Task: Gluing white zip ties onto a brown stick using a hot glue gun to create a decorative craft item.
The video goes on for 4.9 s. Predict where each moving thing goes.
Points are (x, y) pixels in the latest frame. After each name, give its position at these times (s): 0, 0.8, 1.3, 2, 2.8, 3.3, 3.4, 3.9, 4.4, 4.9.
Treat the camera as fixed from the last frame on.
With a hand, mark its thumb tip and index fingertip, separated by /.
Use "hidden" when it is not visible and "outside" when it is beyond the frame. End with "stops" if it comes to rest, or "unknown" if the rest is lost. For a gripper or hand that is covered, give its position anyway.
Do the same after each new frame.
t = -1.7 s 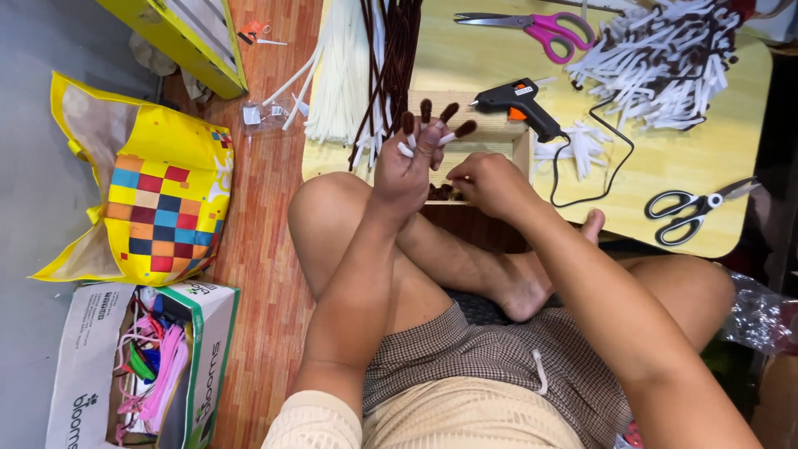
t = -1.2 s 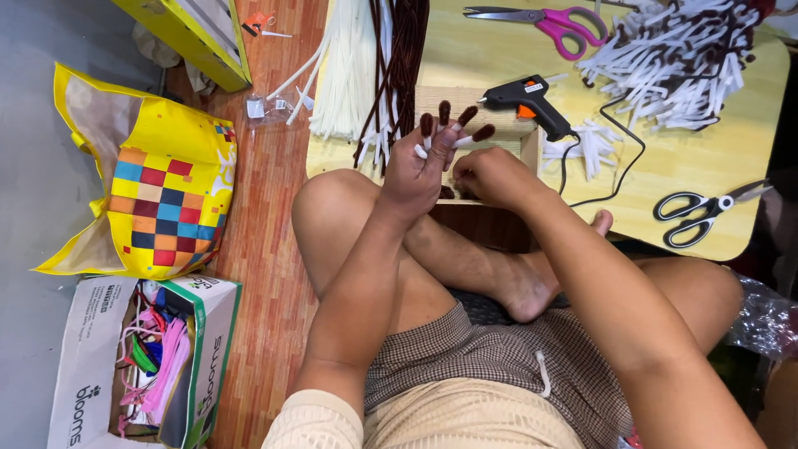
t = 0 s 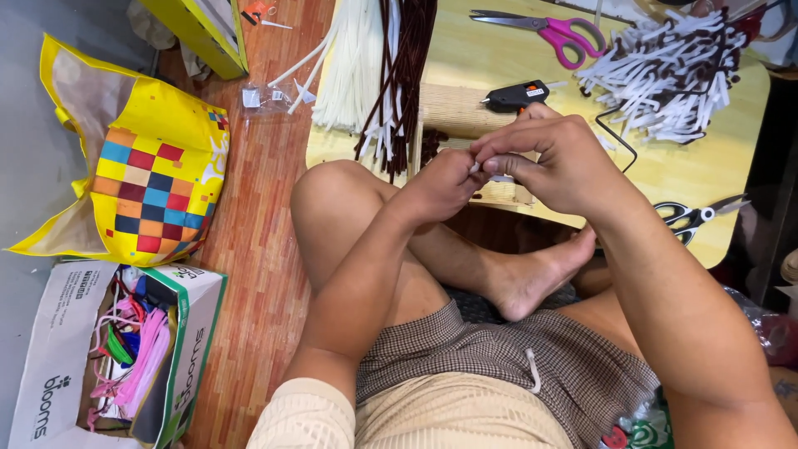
bunch of brown-tipped white stems: (476, 166) (489, 159) (497, 154) (640, 62) hidden hidden hidden hidden hidden hidden
bunch of short white stems: hidden hidden hidden hidden hidden (603, 161) (610, 169) (550, 193) (535, 202) (535, 209)
left hand: (486, 173)/(476, 187) (496, 166)/(493, 182) (505, 155)/(500, 175) (641, 82)/(641, 64) (639, 162)/(696, 102) (530, 213)/(539, 208) (529, 207)/(535, 204) (539, 196)/(555, 176) (530, 189)/(539, 191) (534, 191)/(536, 194)
right hand: (483, 160)/(478, 158) (473, 165)/(482, 101) (588, 181)/(586, 172) (583, 231)/(582, 222) (603, 204)/(607, 197) (601, 178)/(608, 169) (609, 178)/(616, 169) (546, 207)/(542, 197) (534, 218)/(529, 207) (522, 220)/(519, 214)

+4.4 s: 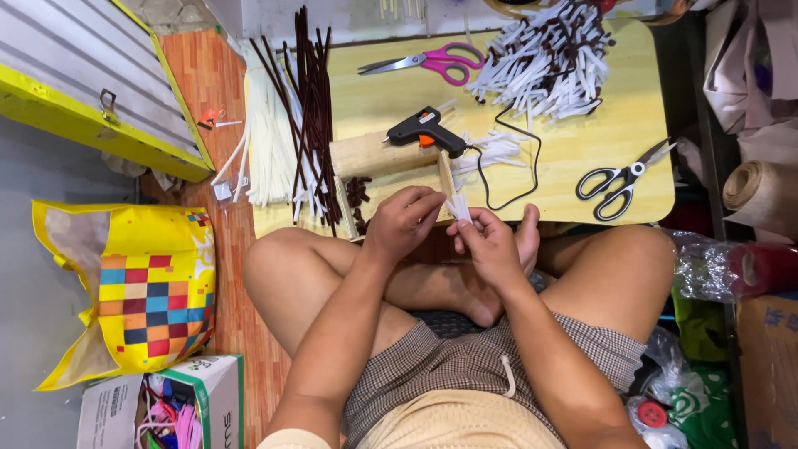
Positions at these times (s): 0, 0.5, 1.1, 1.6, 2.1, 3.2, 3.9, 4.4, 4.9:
bunch of short white stems: (459, 208) (449, 216) (447, 221) (447, 216) (445, 223) (444, 221) (442, 205) (446, 214) (447, 220)
left hand: (438, 200)/(444, 200) (436, 202)/(436, 205) (435, 209)/(440, 206) (430, 209)/(431, 211) (433, 209)/(433, 210) (434, 212)/(431, 215) (453, 213)/(471, 205) (447, 215)/(454, 238) (452, 218)/(451, 243)
right hand: (462, 222)/(456, 214) (447, 229)/(444, 224) (450, 230)/(444, 222) (449, 230)/(440, 229) (446, 231)/(439, 228) (446, 233)/(440, 227) (453, 220)/(448, 207) (458, 212)/(454, 195) (467, 218)/(463, 207)

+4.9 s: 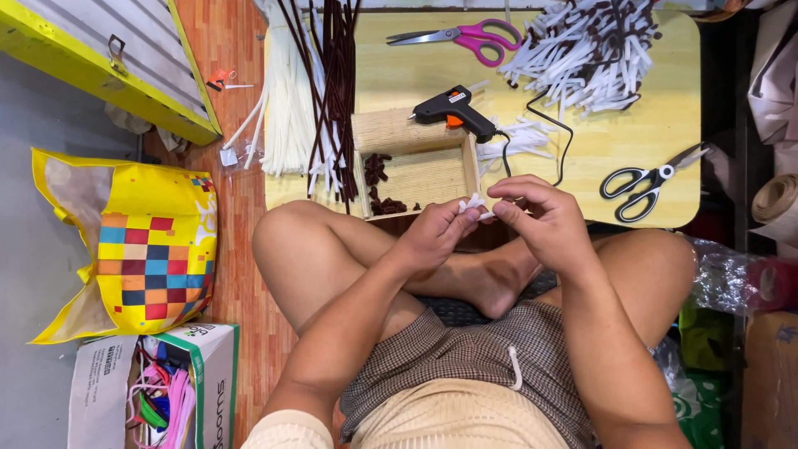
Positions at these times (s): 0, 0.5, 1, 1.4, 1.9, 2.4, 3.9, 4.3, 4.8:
bunch of short white stems: (474, 206) (480, 217) (466, 203) (438, 172) (436, 161) (441, 161) (442, 187) (431, 184) (433, 190)
few short white stems: hidden hidden hidden hidden (532, 146) (525, 176) (479, 180) (470, 183) (464, 191)
left hand: (479, 204)/(476, 230) (483, 217)/(474, 242) (465, 203)/(469, 227) (438, 170)/(453, 186) (434, 160)/(448, 174) (443, 163)/(453, 178) (454, 188)/(455, 186) (450, 185)/(456, 171) (455, 184)/(457, 180)
right hand: (493, 206)/(491, 193) (492, 210)/(486, 210) (520, 158)/(513, 144) (530, 155)/(531, 145) (529, 148)/(533, 147) (527, 167)/(528, 159) (478, 193)/(488, 185) (473, 196)/(482, 188) (463, 205)/(471, 198)

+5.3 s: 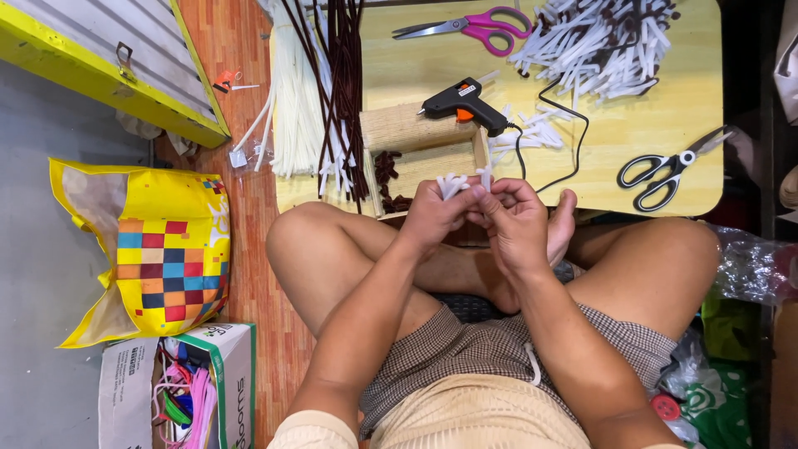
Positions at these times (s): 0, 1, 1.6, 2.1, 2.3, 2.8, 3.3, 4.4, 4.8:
bunch of short white stems: (450, 187) (439, 176) (439, 176) (447, 178) (452, 180) (456, 184) (461, 190) (467, 197) (464, 201)
few short white stems: (485, 180) (470, 188) (481, 179) hidden hidden hidden hidden hidden hidden
left hand: (485, 189)/(485, 182) (473, 176)/(474, 172) (472, 172)/(475, 169) (473, 173)/(475, 181) (477, 177)/(482, 181) (477, 182)/(482, 189) (481, 189)/(483, 203) (491, 203)/(487, 218) (496, 205)/(489, 223)
right hand: (484, 191)/(494, 188) (474, 200)/(472, 195) (485, 190)/(488, 187) (462, 198)/(469, 191) (477, 196)/(490, 162) (496, 183)/(496, 176) (467, 189)/(472, 178) (482, 184)/(482, 186) (472, 197)/(468, 193)

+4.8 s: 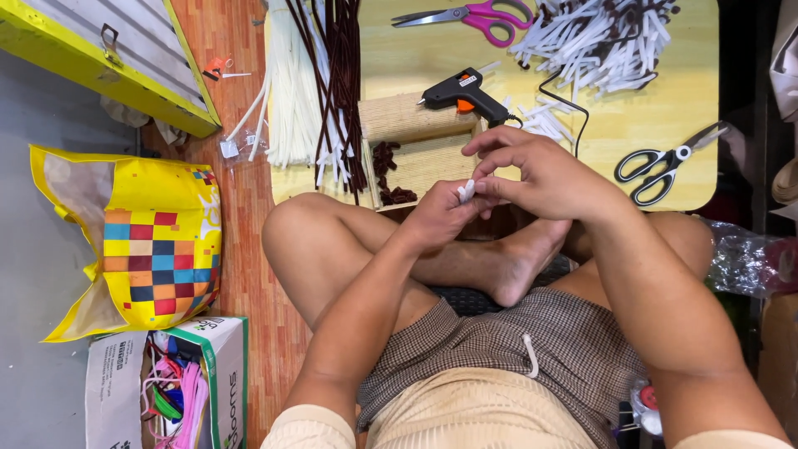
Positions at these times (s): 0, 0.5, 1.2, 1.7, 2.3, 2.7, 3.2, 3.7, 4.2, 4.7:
bunch of short white stems: (468, 191) (486, 205) (490, 227) (449, 178) (410, 159) (414, 149) (418, 154) (417, 156) (417, 156) (425, 162)
black hot glue gun: (463, 92) (463, 92) (463, 92) (463, 92) (460, 86) (541, 123) (521, 158) (518, 159) (520, 157) (524, 153)
left hand: (500, 195)/(492, 214) (499, 219)/(488, 229) (510, 223)/(491, 241) (468, 180)/(464, 200) (428, 159)/(436, 170) (429, 151)/(445, 150) (434, 154)/(443, 165) (434, 154)/(442, 167) (433, 155)/(441, 168) (442, 162)/(448, 176)
right hand: (476, 187)/(472, 183) (505, 194)/(480, 166) (461, 217)/(468, 218) (532, 114)/(530, 93) (474, 113)/(483, 90) (509, 166)/(521, 139) (507, 181)/(517, 183) (509, 184)/(518, 188) (513, 182)/(523, 191) (519, 176)/(534, 181)

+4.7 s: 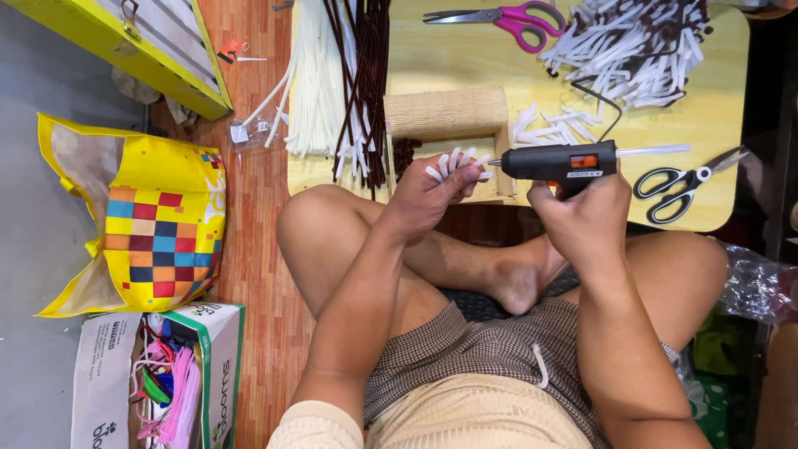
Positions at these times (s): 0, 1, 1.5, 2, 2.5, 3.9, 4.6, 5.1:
bunch of short white stems: (456, 165) (464, 172) (464, 176) (469, 177) (469, 181) (471, 186) (487, 204) (489, 219)
black hot glue gun: (561, 163) (577, 161) (564, 162) (586, 147) (556, 163) (547, 164) (561, 164) (535, 174)
left hand: (475, 166)/(479, 180) (484, 178)/(478, 196) (489, 177)/(480, 202) (483, 186)/(492, 189) (487, 192)/(495, 194) (483, 195)/(500, 197) (498, 221)/(506, 223) (502, 236)/(480, 248)
right hand: (548, 186)/(563, 192) (553, 182)/(574, 187) (558, 182)/(583, 170) (567, 165)/(603, 150) (547, 187)/(573, 170) (548, 188)/(581, 157) (559, 189)/(583, 143) (551, 192)/(571, 165)

